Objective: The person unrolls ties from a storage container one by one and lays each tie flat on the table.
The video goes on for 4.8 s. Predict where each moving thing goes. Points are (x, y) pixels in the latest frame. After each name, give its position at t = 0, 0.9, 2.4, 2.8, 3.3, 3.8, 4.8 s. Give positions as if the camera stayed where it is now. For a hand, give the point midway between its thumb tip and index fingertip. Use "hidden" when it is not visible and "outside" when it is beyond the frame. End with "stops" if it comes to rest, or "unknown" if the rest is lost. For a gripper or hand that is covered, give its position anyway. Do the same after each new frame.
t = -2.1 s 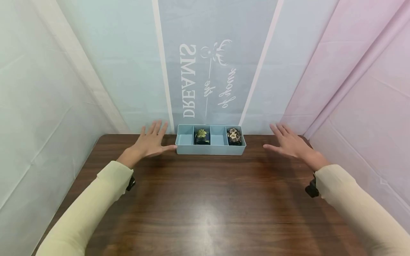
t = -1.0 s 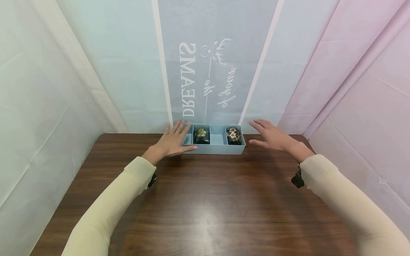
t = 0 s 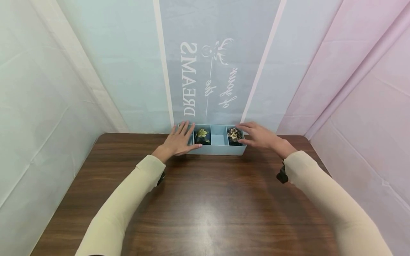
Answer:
brown floral tie: (235, 135) (236, 137) (236, 137) (236, 137) (236, 136) (239, 136) (233, 152)
right hand: (241, 134) (235, 138) (238, 137) (238, 136) (239, 134) (241, 132) (236, 150)

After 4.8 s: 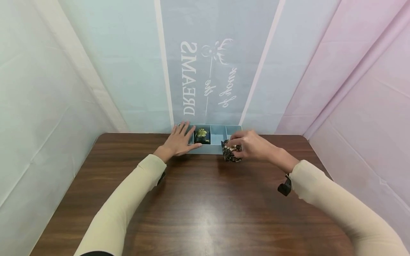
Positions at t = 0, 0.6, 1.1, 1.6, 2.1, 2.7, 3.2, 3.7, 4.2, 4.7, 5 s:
brown floral tie: (231, 151) (228, 164) (224, 173) (222, 177) (221, 178) (221, 178) (218, 178) (219, 179) (222, 178) stops
left hand: (200, 136) (200, 135) (198, 137) (201, 149) (210, 163) (220, 174) (221, 177) (219, 180) stops
right hand: (234, 149) (231, 163) (225, 172) (223, 177) (223, 178) (222, 179) (224, 178) (227, 179) (230, 182) (228, 177) (235, 176)

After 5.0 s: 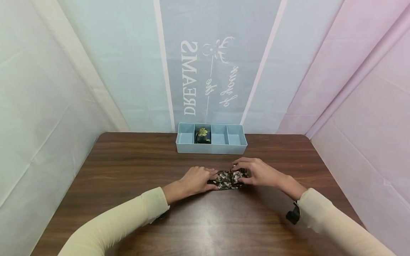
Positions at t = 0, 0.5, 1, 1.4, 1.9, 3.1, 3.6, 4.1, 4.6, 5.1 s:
left hand: (221, 182) (214, 183) (214, 184) (229, 179) (232, 181) (223, 182) (216, 183) (213, 183) (216, 183) (235, 179)
right hand: (238, 176) (243, 176) (248, 176) (244, 176) (245, 175) (248, 177) (248, 177) (255, 176) (254, 177) (251, 178)

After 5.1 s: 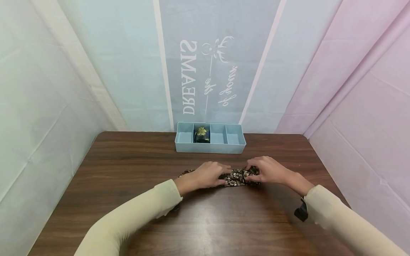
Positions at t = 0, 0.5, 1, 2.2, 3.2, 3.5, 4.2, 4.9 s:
brown floral tie: (231, 178) (235, 178) (235, 178) (225, 178) (219, 179) (219, 179) (228, 179) (235, 178)
left hand: (233, 179) (237, 182) (235, 182) (222, 183) (216, 184) (217, 184) (234, 177) (236, 185)
right hand: (250, 177) (251, 175) (256, 174) (259, 176) (264, 176) stops

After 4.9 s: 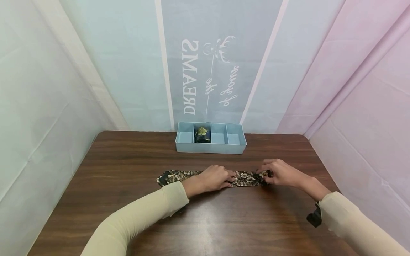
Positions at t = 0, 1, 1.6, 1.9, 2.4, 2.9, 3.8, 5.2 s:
brown floral tie: (236, 178) (227, 178) (219, 178) (217, 177) (216, 177) (222, 178) (199, 174) (195, 174)
left hand: (237, 185) (226, 184) (218, 184) (215, 183) (214, 183) (226, 179) (246, 181) (237, 180)

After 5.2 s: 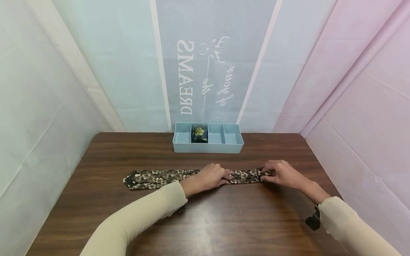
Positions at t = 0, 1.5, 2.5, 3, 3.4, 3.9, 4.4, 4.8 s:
left hand: (235, 179) (242, 180) (248, 183) (246, 182) (242, 182) (237, 182) (232, 181) (233, 181)

